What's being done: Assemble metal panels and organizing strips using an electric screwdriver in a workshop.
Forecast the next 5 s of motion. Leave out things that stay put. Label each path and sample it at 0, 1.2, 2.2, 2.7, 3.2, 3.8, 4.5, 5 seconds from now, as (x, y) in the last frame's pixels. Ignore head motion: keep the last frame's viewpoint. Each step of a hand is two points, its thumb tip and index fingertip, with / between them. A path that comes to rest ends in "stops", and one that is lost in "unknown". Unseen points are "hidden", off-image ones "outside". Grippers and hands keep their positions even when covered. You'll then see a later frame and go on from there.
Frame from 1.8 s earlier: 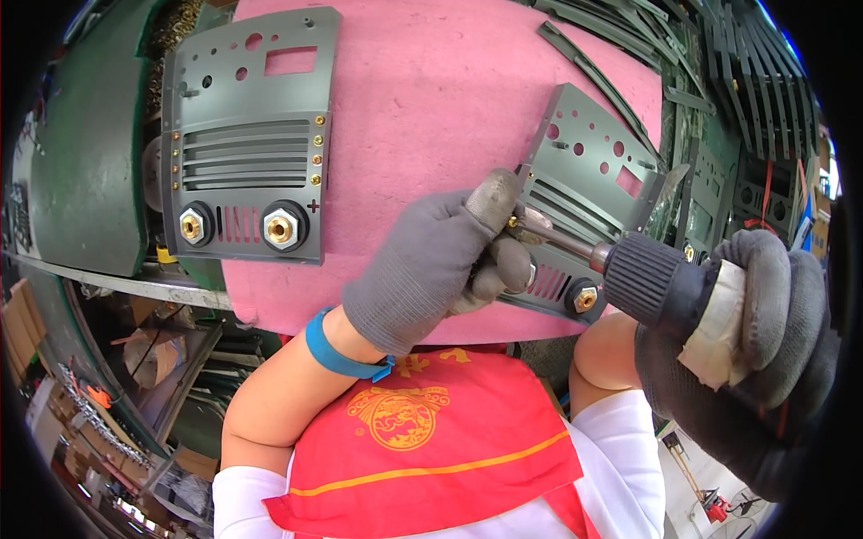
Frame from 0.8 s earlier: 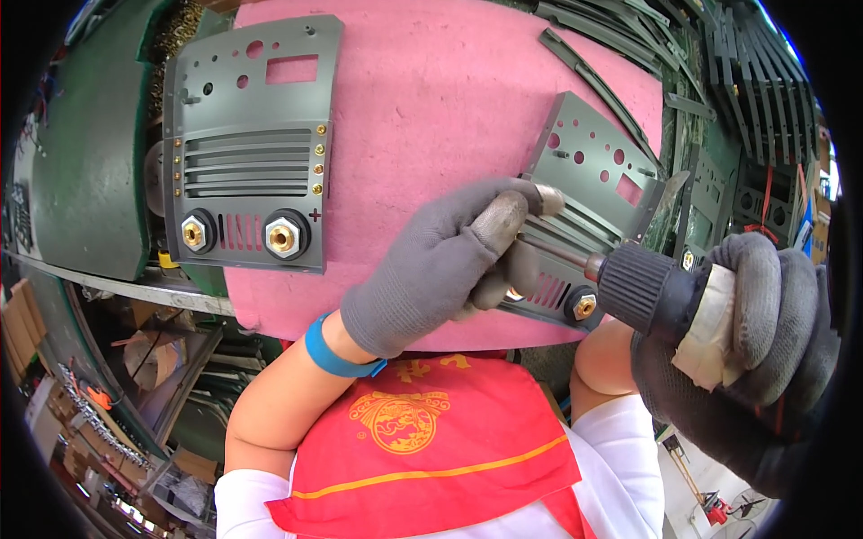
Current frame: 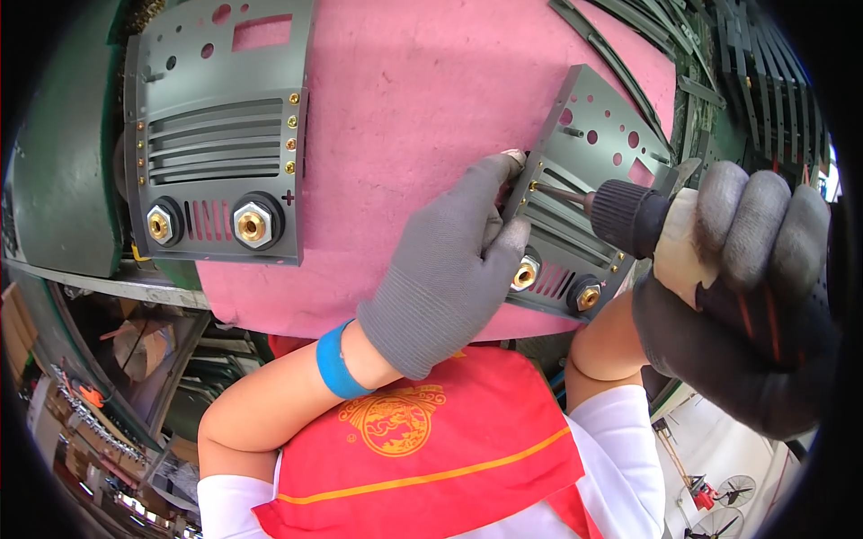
orange and black electric screwdriver: (721, 256) (735, 8) stops
gray louvered metal panel: (587, 191) (612, 226) (198, 132) hidden hidden hidden hidden hidden
gray metal strip: (614, 65) (614, 65) (614, 65) (614, 65) (614, 65) (614, 65) (523, 152) (320, 220)
right hand: (805, 391)/(804, 320) (689, 196)/(725, 159) (316, 160)/(371, 65) unknown

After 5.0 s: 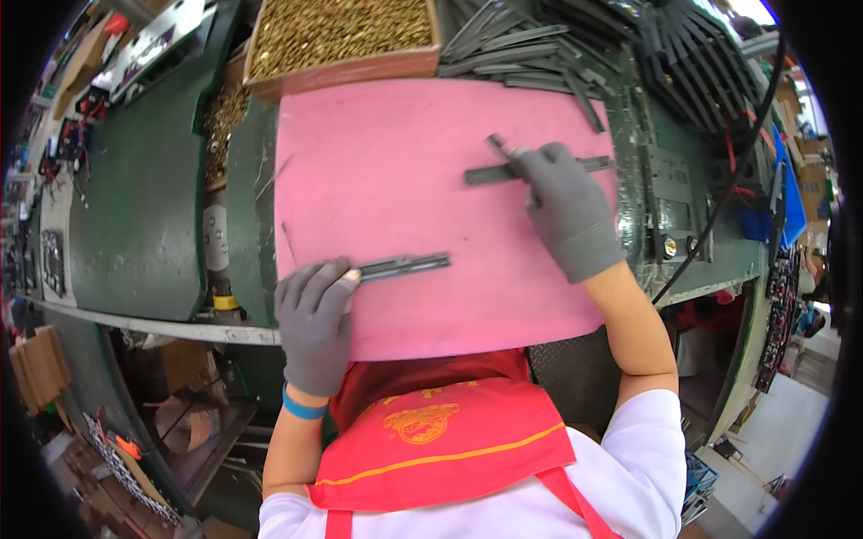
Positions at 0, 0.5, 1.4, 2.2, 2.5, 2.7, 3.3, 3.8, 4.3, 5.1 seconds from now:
gray metal strip: (378, 267) (357, 268) (368, 266) (325, 273) (325, 273) (381, 261) (380, 263) (369, 267) stops
gray metal strip: hidden (381, 282) (376, 281) (332, 288) (332, 288) (384, 278) (382, 279) (374, 283) stops
gray metal strip: (519, 171) (494, 235) (494, 230) (497, 228) (454, 224) (499, 229) (561, 262) (561, 262) (556, 264) (565, 225)
gray metal strip: (510, 151) (490, 204) (457, 212) (482, 193) (441, 205) (492, 213) (538, 235) (538, 235) (524, 235) (532, 200)
gray metal strip: hidden hidden hidden hidden hidden hidden (540, 85) (554, 189) (370, 232) (350, 259)
left hand: (350, 293)/(354, 275) (341, 297)/(335, 286) (345, 276)/(341, 255) (452, 230)/(459, 214) (371, 218)/(364, 185) (383, 288)/(366, 236) (399, 309)/(363, 261) (505, 244)/(518, 200) (332, 235)/(335, 227) (530, 242)/(550, 204)
right hand: (538, 187)/(520, 160) (549, 240)/(525, 226) (553, 221)/(542, 202) (531, 198)/(527, 183) (483, 236)/(476, 217) (525, 242)/(520, 226) (554, 120)/(552, 98) (580, 194)/(570, 183) (573, 235)/(563, 223) (557, 273)/(541, 251)

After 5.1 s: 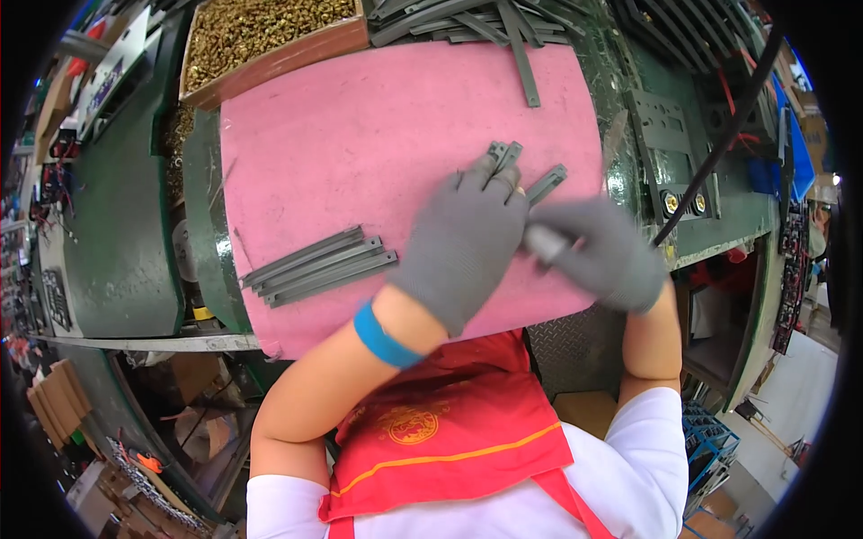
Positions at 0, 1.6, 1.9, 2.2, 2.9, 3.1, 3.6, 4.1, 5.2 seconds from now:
gray metal panel with open window: (666, 155) (666, 155) (666, 155) (666, 155) (666, 155) (666, 155) (666, 155) (659, 160) (309, 266)
gray metal strip: (321, 265) (323, 265) (328, 261) (325, 266) (325, 266) (325, 266) (325, 266) (338, 256) hidden
gray metal strip: (539, 189) (521, 237) (521, 237) (521, 237) (521, 237) (521, 237) (531, 238) (501, 250) (501, 250)
gray metal strip: (499, 164) (443, 211) (443, 211) (478, 191) (502, 205) (502, 205) (519, 202) (499, 213) (499, 213)
gray metal strip: (303, 256) (316, 252) (319, 249) (315, 252) (315, 252) (315, 252) (315, 252) (331, 242) hidden
gray metal strip: (520, 61) (364, 171) (319, 235) (316, 235) (316, 235) (316, 235) (316, 235) (323, 231) (320, 256)
gray metal strip: hidden hidden hidden (495, 179) (333, 78) (321, 84) stops
gray metal strip: hidden hidden hidden hidden hidden (477, 24) (495, 189) (488, 199) (488, 199)
left hand: (502, 213)/(520, 167) (314, 289)/(255, 249) (318, 286)/(264, 247) (428, 239)/(425, 214) (318, 125)/(317, 98) (487, 257)/(500, 205) (484, 274)/(507, 230) (347, 283)/(290, 233) (243, 324)/(255, 283)
right hand: (535, 246)/(516, 222) (452, 150)/(437, 134) (415, 185)/(381, 168) (562, 153)/(550, 138) (501, 20)/(510, 8) (498, 26)/(504, 18) (553, 169)/(541, 155) (683, 223)/(680, 187) outside

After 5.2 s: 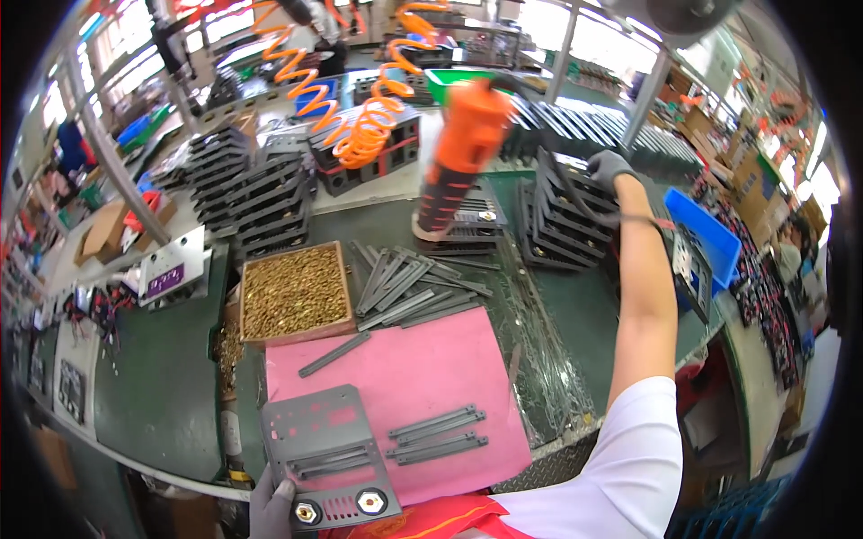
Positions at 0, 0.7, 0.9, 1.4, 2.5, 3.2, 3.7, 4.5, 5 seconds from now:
orange and black electric screwdriver: (461, 155) (461, 155) (461, 155) (461, 155) (588, 281) (683, 419) (686, 429) (647, 313) (638, 321)
gray metal panel with open window: hidden (514, 344) (436, 424) (411, 427) (408, 418) (408, 418) (408, 418) (426, 425) (436, 426)
left hand: (285, 479)/(291, 461) (285, 475)/(262, 449) (291, 468)/(269, 442) (279, 310)/(267, 291) (266, 266)/(277, 262) (401, 424)/(432, 444) (400, 422)/(435, 437) (437, 498)/(438, 478) (447, 497)/(450, 482)
right hand: (595, 175)/(587, 167) (543, 366)/(540, 367) (463, 466)/(460, 466) (449, 427)/(449, 411) (429, 305)/(464, 229) (449, 454)/(463, 421) (545, 460)/(538, 422) (561, 459)/(545, 415) (562, 459)/(548, 416)

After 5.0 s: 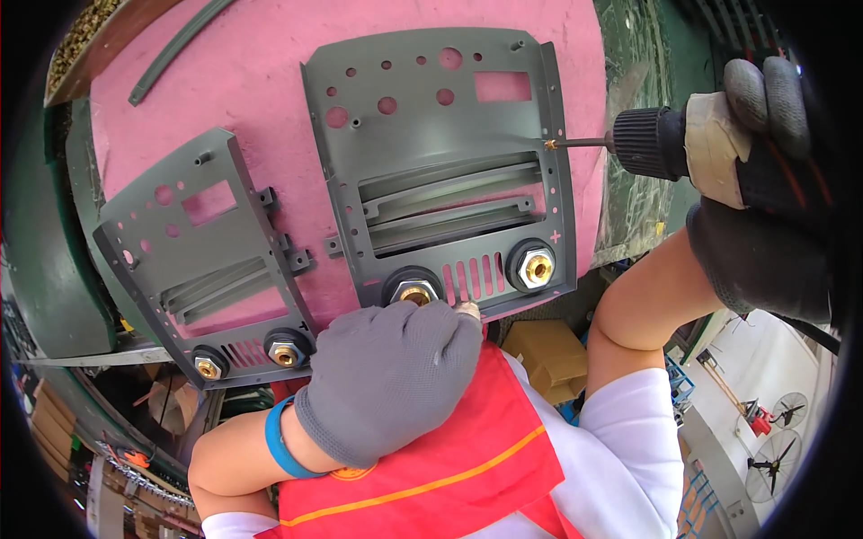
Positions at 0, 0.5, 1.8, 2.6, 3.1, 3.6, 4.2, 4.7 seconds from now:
orange and black electric screwdriver: (748, 155) (746, 161) (768, 328) (755, 373) (750, 233) (740, 221) (719, 255) (764, 360)
brass screw: (550, 144) (553, 145) (559, 175) stops
brass screw: hidden hidden hidden (492, 227) (551, 181) (559, 180) (556, 192) (558, 193)
left hand: (453, 338)/(466, 315) (453, 338)/(466, 318) (463, 185)/(501, 177) (462, 174)/(540, 212) (432, 335)/(460, 302) (441, 334)/(469, 303) (450, 337)/(473, 305) (469, 205)/(505, 210)
right hand: (701, 381)/(741, 305) (692, 380)/(729, 302) (711, 387)/(760, 296) (713, 390)/(768, 296) (693, 391)/(739, 306) (683, 384)/(725, 299) (682, 388)/(722, 301) (700, 398)/(751, 304)

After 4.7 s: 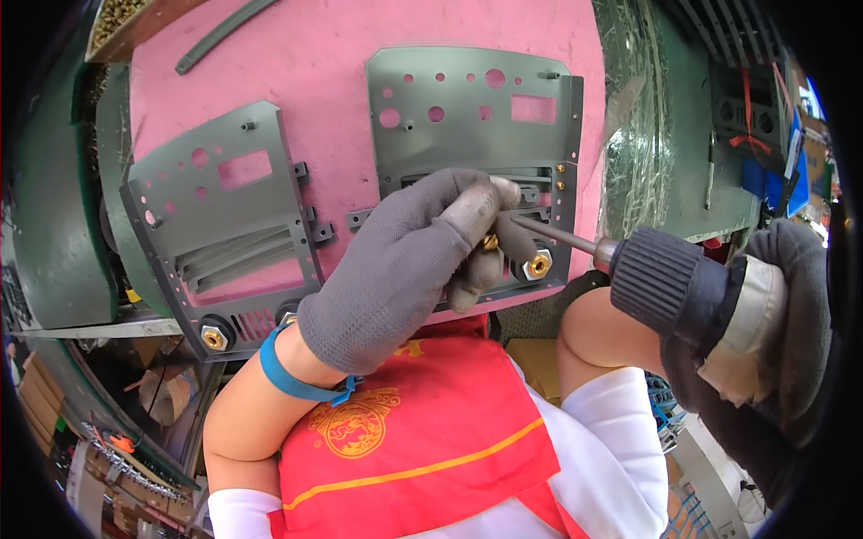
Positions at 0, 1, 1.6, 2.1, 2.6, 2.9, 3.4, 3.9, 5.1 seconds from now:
orange and black electric screwdriver: (755, 330) (764, 352) (756, 352) (750, 308) (724, 279) (726, 294) (693, 271) (670, 250) (564, 259)
gray metal panel with open window: (472, 162) (472, 162) (472, 162) (474, 167) (440, 170) (440, 166) (441, 169) (444, 171) (379, 199)
brass screw: hidden (500, 216) (538, 214) (570, 214) (545, 203) (551, 211) (547, 215) (530, 212) hidden
left hand: (484, 188)/(513, 200) (488, 150)/(511, 230) (504, 191)/(529, 232) (451, 313)/(474, 290) (436, 317)/(447, 295) (447, 213)/(447, 196) (470, 211)/(465, 199) (471, 212)/(469, 198) (265, 238)/(305, 205)
right hand: (697, 371)/(738, 279) (710, 376)/(756, 277) (701, 356)/(746, 271) (657, 359)/(703, 280) (621, 360)/(662, 274) (619, 375)/(655, 278) (638, 380)/(657, 280) (659, 404)/(662, 296) (722, 490)/(666, 436)

